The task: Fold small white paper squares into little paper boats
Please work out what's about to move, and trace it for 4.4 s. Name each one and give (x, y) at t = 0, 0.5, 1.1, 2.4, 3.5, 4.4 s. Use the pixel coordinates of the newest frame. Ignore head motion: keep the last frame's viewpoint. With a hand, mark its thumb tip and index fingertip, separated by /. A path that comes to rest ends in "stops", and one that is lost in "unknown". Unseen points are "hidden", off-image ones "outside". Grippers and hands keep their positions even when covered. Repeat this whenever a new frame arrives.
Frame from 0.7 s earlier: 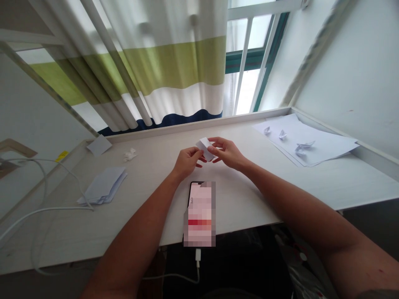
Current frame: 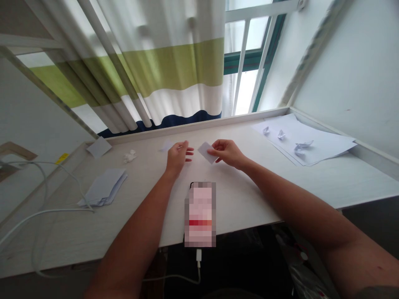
left hand: (187, 141)/(189, 145) (205, 146)/(203, 150) (204, 146)/(201, 151) (201, 153)/(203, 151) (202, 149)/(201, 148) (207, 150)/(205, 148)
right hand: (204, 150)/(211, 151) (205, 149)/(209, 155) (206, 146)/(213, 156) (212, 152)/(204, 146) (209, 149)/(207, 148) (207, 148)/(208, 151)

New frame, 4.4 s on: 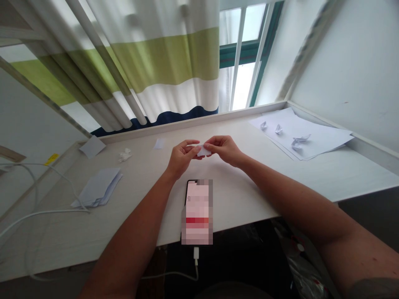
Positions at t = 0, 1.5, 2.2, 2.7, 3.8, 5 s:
small white paper square: (203, 151) (207, 146) (204, 145) (198, 145) (202, 149) (203, 149)
left hand: (203, 147)/(201, 145) (209, 149)/(205, 156) (209, 150)/(207, 159) (202, 143)/(201, 146) (206, 150)/(201, 149) (203, 146)/(198, 145)
right hand: (203, 145)/(204, 148) (205, 140)/(211, 148) (201, 142)/(214, 158) (202, 153)/(198, 143) (202, 149)/(205, 149) (203, 145)/(204, 144)

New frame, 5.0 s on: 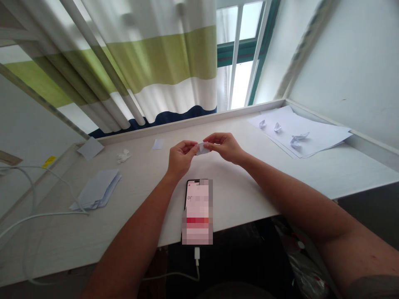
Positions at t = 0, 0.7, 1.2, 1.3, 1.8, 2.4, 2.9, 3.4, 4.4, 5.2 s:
right hand: (202, 145)/(203, 144) (200, 152)/(199, 149) (199, 151)/(197, 147) (199, 150)/(198, 147) (201, 144)/(201, 146) (200, 143)/(201, 149) (198, 149)/(207, 156) (203, 145)/(197, 147) (200, 147)/(205, 148) (202, 145)/(204, 140)

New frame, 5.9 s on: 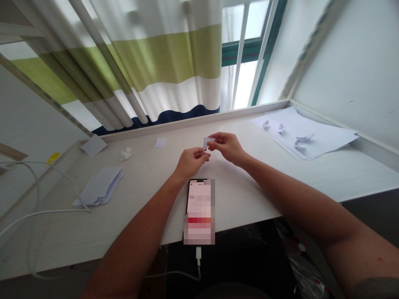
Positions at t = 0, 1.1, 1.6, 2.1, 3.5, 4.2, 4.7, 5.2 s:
small white paper square: (208, 143) (209, 143) (207, 142) (205, 146) (203, 148) (203, 152) (200, 153) (198, 151)
left hand: (211, 154)/(211, 152) (210, 147)/(208, 154) (207, 144)/(206, 151) (205, 146)/(202, 153) (205, 145)/(203, 143) (204, 147)/(204, 150) (202, 145)/(199, 147) (207, 152)/(204, 146)
right hand: (205, 143)/(207, 140) (206, 143)/(208, 140) (207, 143)/(205, 139) (203, 150)/(203, 146) (202, 150)/(201, 144) (204, 148)/(205, 152) (203, 158)/(199, 153) (205, 155)/(201, 154)

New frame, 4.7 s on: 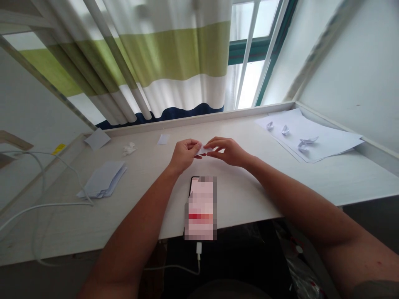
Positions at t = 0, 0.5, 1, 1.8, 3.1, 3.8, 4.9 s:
small white paper square: (203, 150) (201, 149) (202, 145) (204, 143) (206, 135) stops
left hand: (206, 143)/(203, 145) (211, 150)/(207, 144) (212, 152)/(208, 137) (207, 148)/(210, 136) (205, 139)/(200, 136) (206, 140)/(200, 136) (210, 142)/(204, 136)
right hand: (206, 156)/(203, 151) (208, 153)/(205, 151) (209, 146)/(206, 145) (208, 142)/(211, 146) (213, 138)/(208, 136) (210, 140)/(213, 137) (210, 140)/(210, 144)

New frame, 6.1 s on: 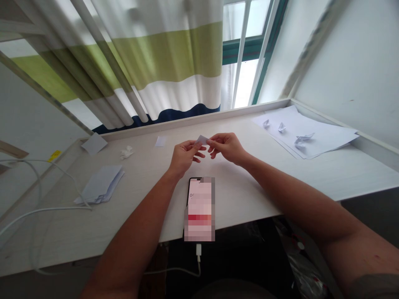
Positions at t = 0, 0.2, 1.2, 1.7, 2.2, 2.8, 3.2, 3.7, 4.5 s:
right hand: (205, 141)/(206, 146) (205, 141)/(205, 145) (207, 141)/(210, 135) (207, 139)/(208, 144) (207, 142)/(204, 139) (203, 144)/(206, 139) (206, 141)/(207, 143) (205, 145)/(209, 147) (204, 143)/(206, 139)

